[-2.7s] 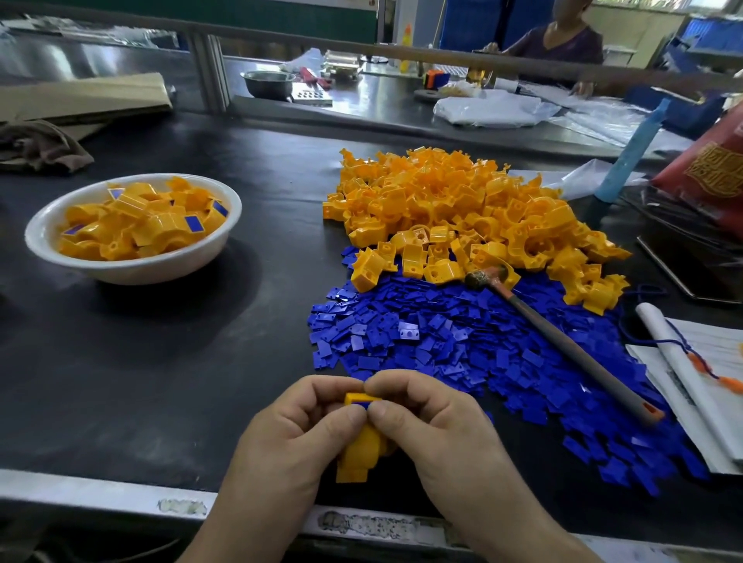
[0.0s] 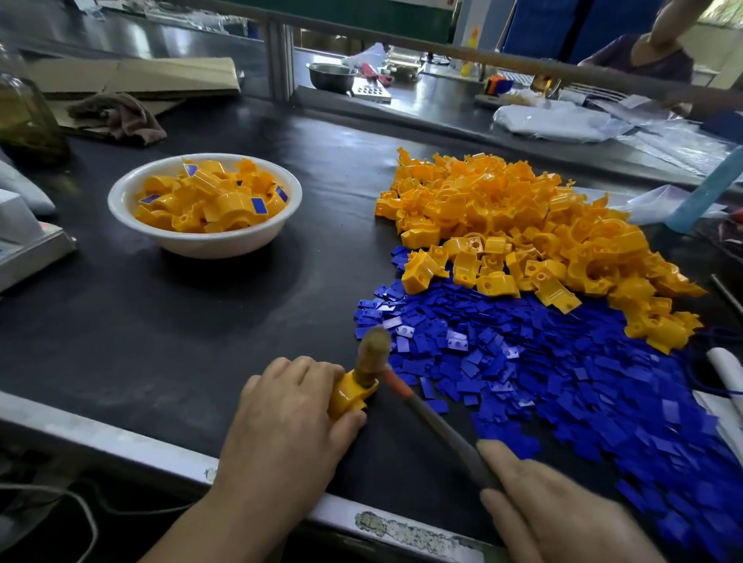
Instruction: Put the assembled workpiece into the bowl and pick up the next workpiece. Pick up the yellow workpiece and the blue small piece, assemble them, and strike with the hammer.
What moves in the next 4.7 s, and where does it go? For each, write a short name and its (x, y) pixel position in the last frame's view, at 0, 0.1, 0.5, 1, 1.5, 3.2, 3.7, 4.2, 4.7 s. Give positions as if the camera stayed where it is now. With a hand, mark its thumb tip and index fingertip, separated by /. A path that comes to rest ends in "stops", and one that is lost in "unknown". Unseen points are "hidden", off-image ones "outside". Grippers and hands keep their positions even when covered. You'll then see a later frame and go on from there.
small hammer with gray and orange handle: hidden hidden (451, 413) (616, 348) (601, 346) (636, 381) stops
yellow plastic pipe clamp: hidden hidden (351, 393) (353, 351) (247, 167) stops
yellow plastic pipe clamp: hidden hidden hidden hidden hidden (384, 405) (399, 413) (401, 412) (435, 448)
small blue plastic tab: hidden hidden (364, 377) (364, 339) hidden (239, 180) stops

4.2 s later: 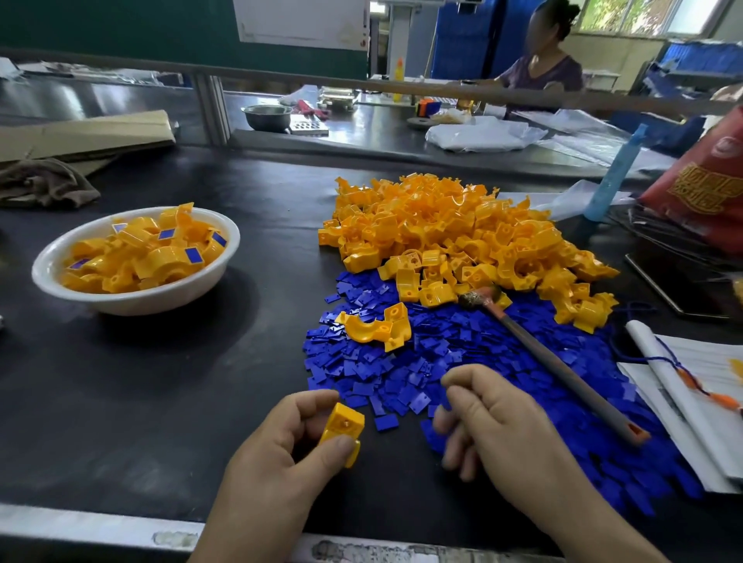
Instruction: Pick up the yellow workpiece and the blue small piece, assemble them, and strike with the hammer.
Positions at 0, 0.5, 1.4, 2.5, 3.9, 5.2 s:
small hammer with gray and orange handle: (554, 363) (554, 363) (554, 363) (545, 357) (400, 437) (550, 355)
yellow plastic pipe clamp: (341, 434) (372, 463) (361, 474) (306, 447) (307, 423) (288, 367)
small blue plastic tab: hidden (381, 430) (367, 431) (316, 436) (318, 407) hidden
left hand: (362, 442)/(343, 399) (381, 458)/(377, 417) (367, 441)/(368, 424) (310, 413)/(316, 416) (325, 441)/(296, 419) (295, 360)/(297, 350)
right hand: (452, 384)/(435, 395) (388, 432)/(379, 425) (371, 433)/(358, 419) (549, 385)/(557, 354) (454, 555)/(445, 468) (567, 399)/(558, 362)

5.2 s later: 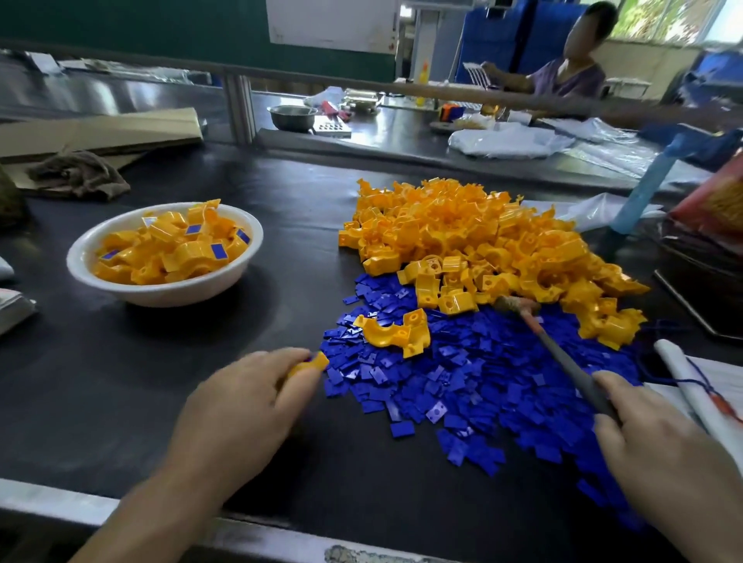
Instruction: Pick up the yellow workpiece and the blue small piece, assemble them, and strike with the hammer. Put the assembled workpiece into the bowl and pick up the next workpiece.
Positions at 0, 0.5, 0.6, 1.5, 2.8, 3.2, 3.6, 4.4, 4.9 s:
small hammer with gray and orange handle: (575, 371) (577, 391) (577, 391) (577, 391) (577, 391) (577, 391) (577, 391) (568, 381) (561, 357)
yellow plastic pipe clamp: (308, 368) (192, 204) (196, 209) (239, 249) stops
yellow plastic pipe clamp: (380, 333) (380, 333) (380, 333) (360, 321) (407, 473) (404, 479) (405, 482) (322, 448) (314, 431)
small blue plastic tab: hidden hidden hidden hidden (419, 434) (412, 436) (411, 442) (332, 433) (329, 417)
left hand: (316, 361)/(317, 351) (163, 202)/(204, 223) (207, 228)/(231, 239) (351, 326)/(364, 300) (416, 440)/(418, 420) (412, 448)/(414, 428) (410, 439)/(410, 429) (330, 415)/(329, 408) (336, 446)/(311, 416)
right hand: (593, 418)/(583, 379) (413, 336)/(409, 300) (399, 332)/(388, 298) (464, 368)/(460, 354) (421, 434)/(422, 424) (417, 442)/(410, 428) (419, 439)/(404, 426) (571, 410)/(580, 382) (565, 401)/(546, 387)

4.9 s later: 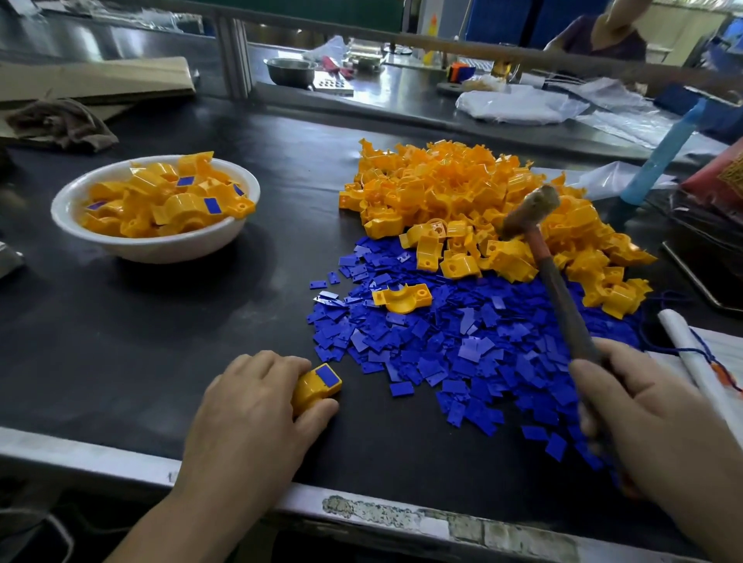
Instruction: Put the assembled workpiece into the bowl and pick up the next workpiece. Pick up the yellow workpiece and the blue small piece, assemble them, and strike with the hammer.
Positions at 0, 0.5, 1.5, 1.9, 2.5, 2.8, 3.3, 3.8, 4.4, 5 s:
small hammer with gray and orange handle: (569, 319) (426, 417) (390, 408) (480, 347) (555, 296) (531, 288) (555, 314) stops
yellow plastic pipe clamp: (312, 389) (313, 387) (313, 387) (314, 386) (173, 154) hidden hidden hidden hidden hidden
yellow plastic pipe clamp: (402, 298) (402, 298) (402, 298) (402, 298) (402, 298) (402, 298) (397, 307) (402, 347) (358, 370) (368, 385)
left hand: (334, 403)/(309, 374) (328, 415)/(304, 384) (328, 407)/(301, 384) (326, 408)/(304, 381) (153, 141)/(191, 174) (190, 171)/(214, 189) (340, 337)/(339, 322) (398, 408)/(411, 345) (375, 377)/(357, 379) (390, 398)/(385, 363)
right hand: (571, 363)/(552, 349) (440, 482)/(424, 435) (414, 444)/(407, 365) unknown

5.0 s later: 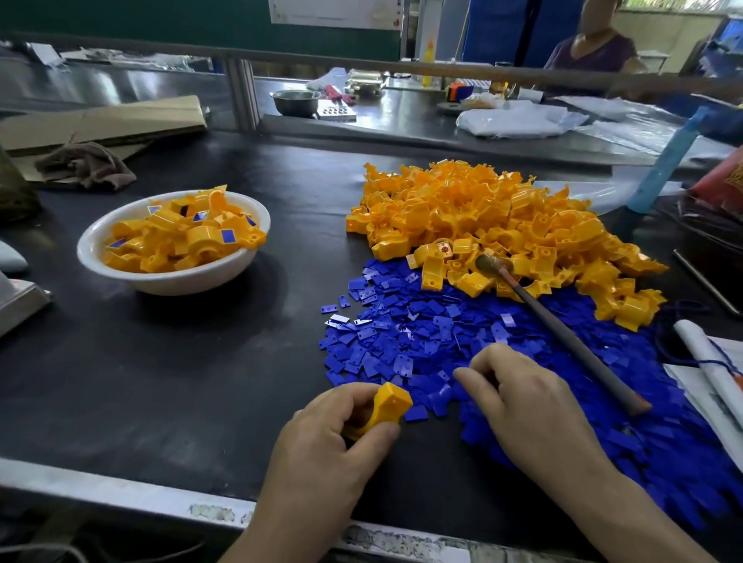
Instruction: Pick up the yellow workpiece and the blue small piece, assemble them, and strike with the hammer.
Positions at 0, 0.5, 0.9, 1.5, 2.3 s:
yellow plastic pipe clamp: (382, 412) (401, 421) (405, 440) (405, 466) (340, 437)
small blue plastic tab: hidden (418, 415) (415, 414) (412, 425) (352, 424)
left hand: (404, 424)/(398, 388) (416, 437)/(409, 386) (415, 443)/(412, 401) (398, 406)/(409, 426) (341, 403)/(347, 405)
right hand: (453, 373)/(475, 387) (424, 418)/(411, 415) (422, 413)/(409, 411) (416, 423)/(407, 409) (513, 385)/(520, 341)

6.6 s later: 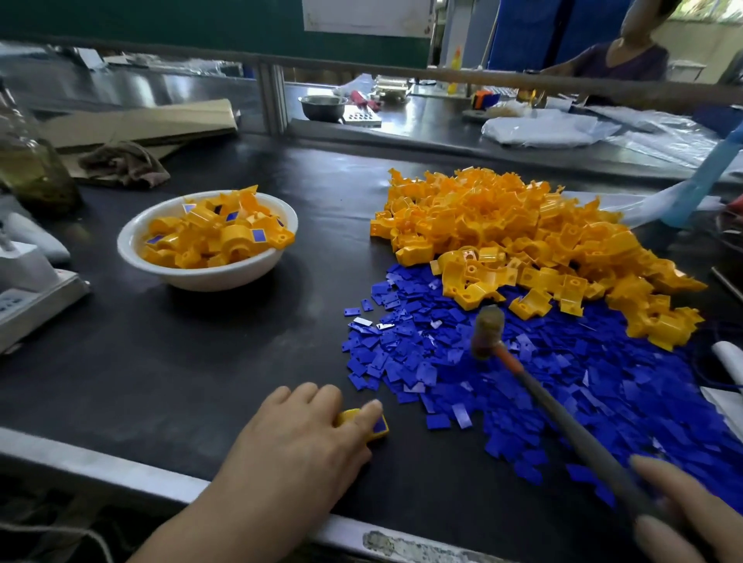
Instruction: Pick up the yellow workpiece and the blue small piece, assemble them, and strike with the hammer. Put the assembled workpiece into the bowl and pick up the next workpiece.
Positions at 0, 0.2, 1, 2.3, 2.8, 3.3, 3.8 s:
small hammer with gray and orange handle: hidden hidden (577, 330) (616, 381) stops
yellow plastic pipe clamp: hidden hidden hidden (410, 400) (391, 422) stops

